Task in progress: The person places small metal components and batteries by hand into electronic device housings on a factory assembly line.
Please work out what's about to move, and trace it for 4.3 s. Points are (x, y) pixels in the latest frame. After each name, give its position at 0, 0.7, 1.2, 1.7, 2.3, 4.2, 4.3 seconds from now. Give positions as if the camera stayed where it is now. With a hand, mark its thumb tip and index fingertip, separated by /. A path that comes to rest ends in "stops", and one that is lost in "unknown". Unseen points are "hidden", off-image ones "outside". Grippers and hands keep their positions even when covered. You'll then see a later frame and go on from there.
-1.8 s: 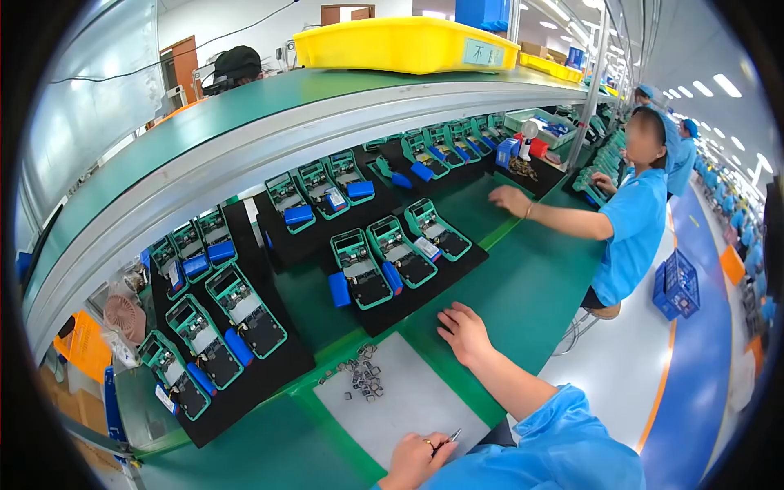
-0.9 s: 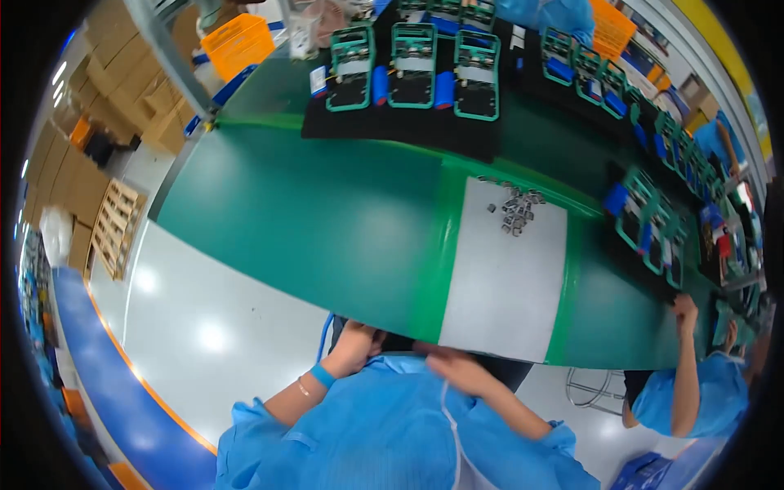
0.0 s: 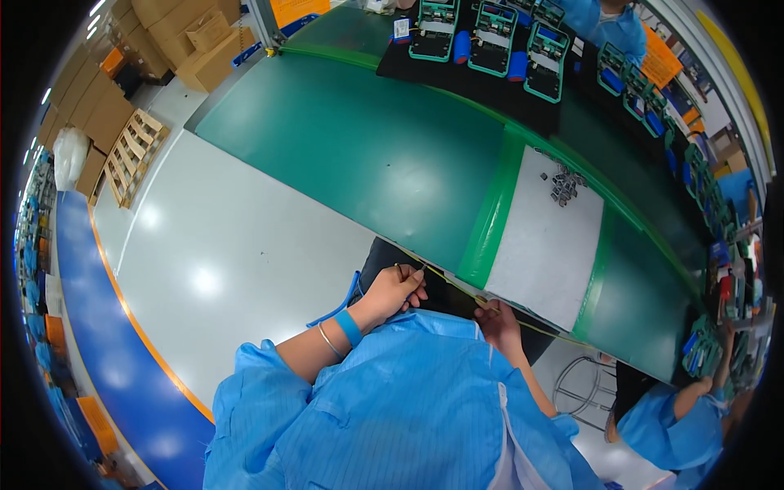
black foam tray: (625, 105) (625, 105) (625, 105) (618, 110) (628, 151) stops
green device housing: (611, 69) (611, 69) (611, 69) (609, 73) (623, 110) stops
green device housing: (636, 96) (636, 96) (636, 96) (627, 98) (642, 145) stops
green device housing: (654, 114) (654, 114) (654, 114) (653, 114) (671, 162) stops
blue battery pack: (610, 80) (610, 80) (610, 80) (595, 81) (608, 135) (586, 107) (586, 106)
blue battery pack: (644, 106) (644, 106) (644, 106) (630, 106) (647, 164) (659, 134) (659, 134)
blue battery pack: (653, 124) (653, 124) (653, 124) (648, 126) (665, 186) (672, 184) (672, 184)
left hand: (422, 270)/(422, 288) (424, 311)/(418, 299) (595, 103)/(571, 93) (572, 86)/(552, 74) (578, 149)/(551, 132) (608, 167)/(619, 148) (606, 168)/(618, 149)
right hand: (504, 299)/(489, 306) (483, 331)/(471, 319) (652, 187)/(650, 180) (653, 157)/(653, 163) (662, 228)/(661, 228) (590, 220)/(592, 219) (600, 210)/(602, 211)

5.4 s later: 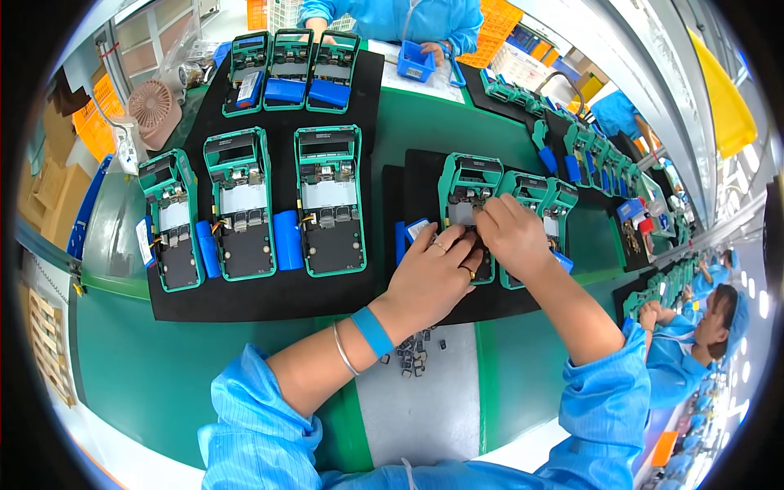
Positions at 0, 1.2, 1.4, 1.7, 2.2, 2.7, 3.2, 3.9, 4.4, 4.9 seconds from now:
blue battery pack: (539, 273) (539, 273) (539, 273) (539, 273) (546, 271) (520, 264) hidden hidden hidden hidden
small metal component: (442, 344) (442, 344) (442, 344) (444, 344) (442, 346) (430, 349) (543, 241) hidden hidden hidden
left hand: (467, 289)/(479, 255) (466, 287)/(476, 252) (462, 284)/(474, 251) (451, 281)/(466, 247) (520, 282)/(541, 246) (489, 275)/(493, 238) (502, 287)/(515, 247) stops
right hand: (488, 228)/(489, 222) (486, 211)/(487, 206) (487, 219)/(490, 215) (461, 352)/(453, 344) (447, 346)/(453, 345) (443, 365)/(444, 359) (544, 251)/(546, 245) (533, 234)/(535, 231) (535, 227)/(538, 227) (533, 223)/(534, 220)

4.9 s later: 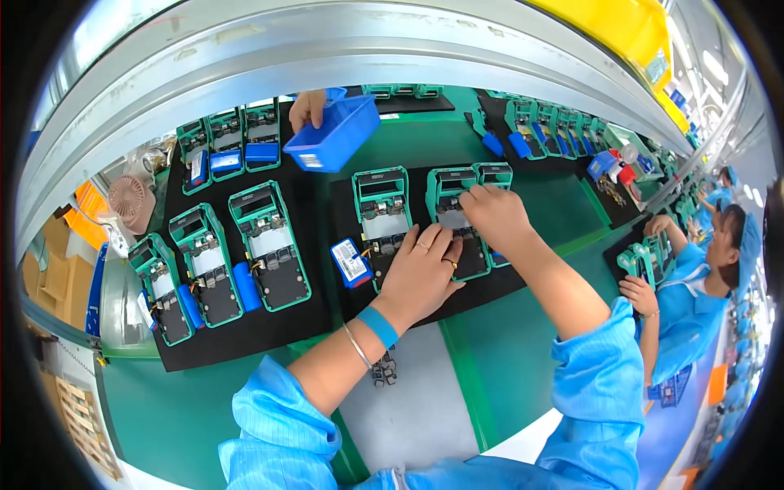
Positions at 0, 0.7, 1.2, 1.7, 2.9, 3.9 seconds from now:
small metal component: hidden (396, 373) (428, 364) hidden hidden hidden
right hand: (476, 212)/(475, 209) (404, 378)/(401, 370) (446, 369)/(434, 362) (435, 371)/(437, 366) (506, 220)/(506, 214) (506, 210)/(508, 211)

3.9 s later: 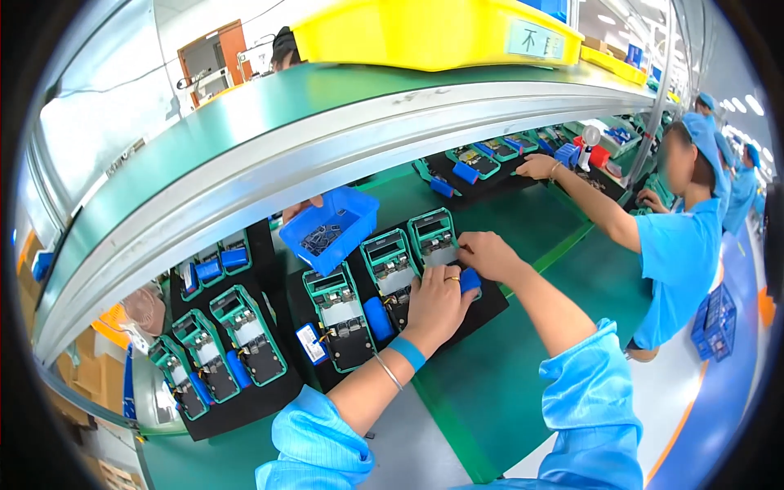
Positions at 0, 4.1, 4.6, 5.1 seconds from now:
small blue plastic bin: (330, 228) (324, 393) (196, 480) (195, 481)
right hand: (460, 252)/(464, 251) (352, 422)/(378, 357) (215, 487)/(213, 456) (401, 430)/(402, 426)

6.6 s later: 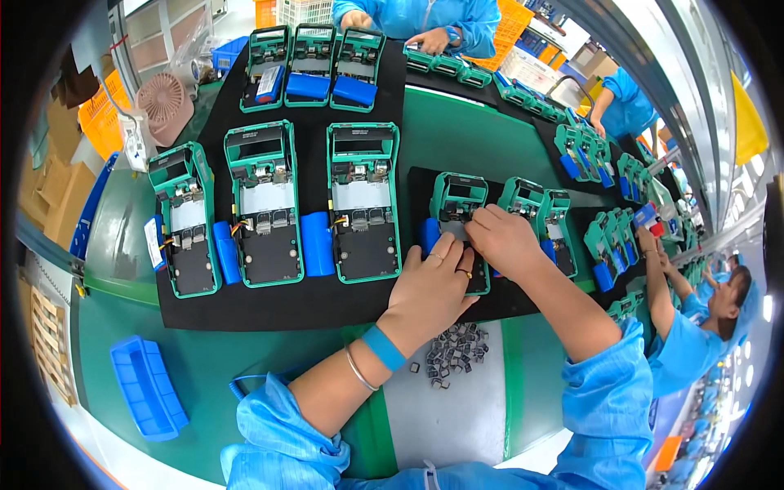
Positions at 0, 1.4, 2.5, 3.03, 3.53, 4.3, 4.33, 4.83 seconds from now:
small metal component: hidden hidden hidden hidden (479, 333) (484, 344) (485, 344) (528, 286)
left hand: (471, 298)/(465, 254) (508, 280)/(519, 247) (505, 293)/(518, 258) (506, 292)/(516, 259) (502, 290)/(510, 259) (503, 287)/(513, 252) (505, 287)/(515, 251) (545, 281)/(551, 249)
right hand: (477, 238)/(477, 235) (493, 354)/(493, 352) (521, 238)/(523, 238) (522, 241)/(523, 237) (522, 253)/(527, 251) (495, 350)/(499, 350) (496, 350)/(500, 350) (505, 355)/(501, 349)

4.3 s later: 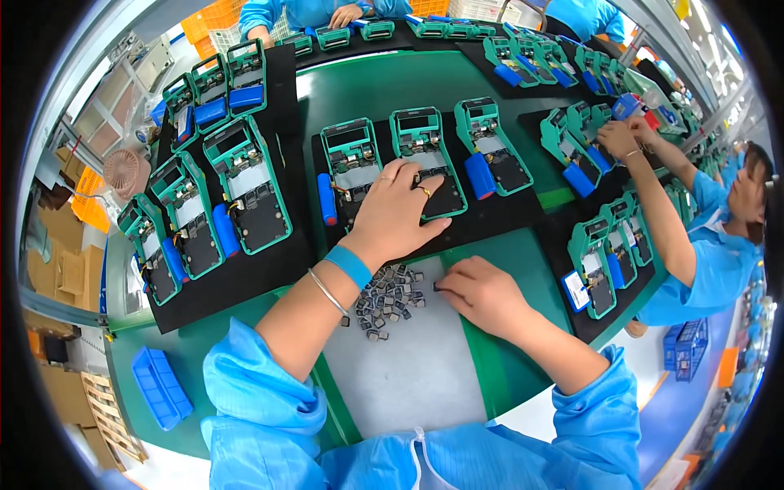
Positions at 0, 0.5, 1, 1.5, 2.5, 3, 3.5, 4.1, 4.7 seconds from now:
black foam tray: (425, 184) (425, 184) (425, 184) (425, 184) (425, 184) (419, 179) (407, 176) (396, 173) (413, 176)
green device housing: (355, 174) (355, 174) (355, 174) (355, 174) (355, 174) (354, 175) (343, 175) (330, 173) (343, 174)
green device housing: (426, 162) (426, 162) (426, 162) (426, 162) (426, 162) (428, 159) (416, 159) (402, 156) (415, 158)
green device housing: (492, 146) (492, 146) (492, 146) (492, 146) (492, 146) (495, 149) (483, 150) (467, 147) (479, 150)
blue battery pack: (327, 198) (327, 198) (327, 198) (327, 198) (327, 198) (319, 190) (310, 197) (298, 192) (312, 193)
blue battery pack: hidden (402, 194) (402, 194) (402, 194) (402, 194) (401, 195) (388, 193) (373, 188) (386, 190)
blue battery pack: (479, 175) hidden hidden hidden hidden (464, 179) (450, 177) (440, 173) (454, 175)
small metal component: (436, 287) (471, 211) (498, 145) hidden hidden hidden hidden hidden hidden
left hand: (442, 219)/(440, 177) (503, 200)/(499, 164) (496, 209)/(486, 171) (493, 214)/(485, 180) (479, 212)/(475, 172) (364, 264)/(340, 205) (332, 249)/(298, 217) (332, 238)/(302, 208) (337, 250)/(305, 210)
right hand: (450, 292)/(454, 290) (461, 295)/(457, 290) (506, 153)/(507, 147) (498, 160)/(497, 156) (482, 156)/(483, 149) (515, 225)/(535, 201) (508, 227)/(526, 202) (506, 272)/(522, 243) (529, 277)/(532, 262)

